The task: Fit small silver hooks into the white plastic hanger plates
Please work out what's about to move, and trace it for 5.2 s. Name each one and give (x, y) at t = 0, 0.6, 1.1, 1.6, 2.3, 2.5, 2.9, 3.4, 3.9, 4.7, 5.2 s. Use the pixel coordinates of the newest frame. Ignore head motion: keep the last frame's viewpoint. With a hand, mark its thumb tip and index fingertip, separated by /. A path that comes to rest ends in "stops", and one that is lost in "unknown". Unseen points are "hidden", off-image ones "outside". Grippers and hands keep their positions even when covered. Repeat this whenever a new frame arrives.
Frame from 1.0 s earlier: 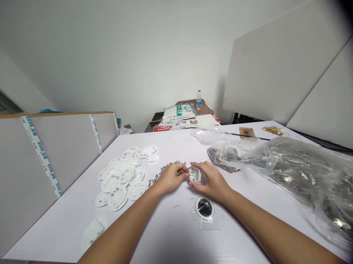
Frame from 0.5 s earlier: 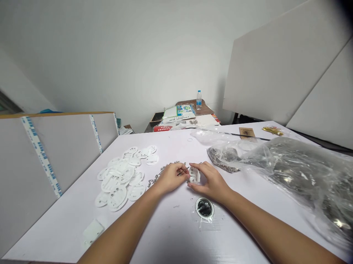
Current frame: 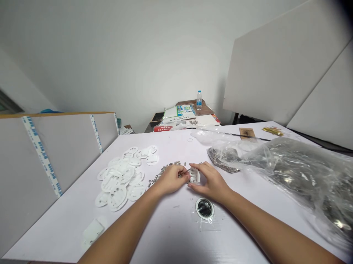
white plastic hanger plate: (195, 175) (194, 178) (196, 178) (195, 181) (196, 182) (197, 175) (196, 177) stops
thin metal pin tool: (187, 171) (186, 174) (182, 171) (176, 170) (176, 170) hidden hidden hidden hidden hidden hidden
right hand: (191, 185)/(190, 165) (190, 190)/(191, 171) (191, 190)/(193, 170) (191, 196)/(192, 172) (190, 196)/(192, 173) (193, 188)/(193, 166) (195, 185)/(191, 166) (194, 187)/(192, 173) stops

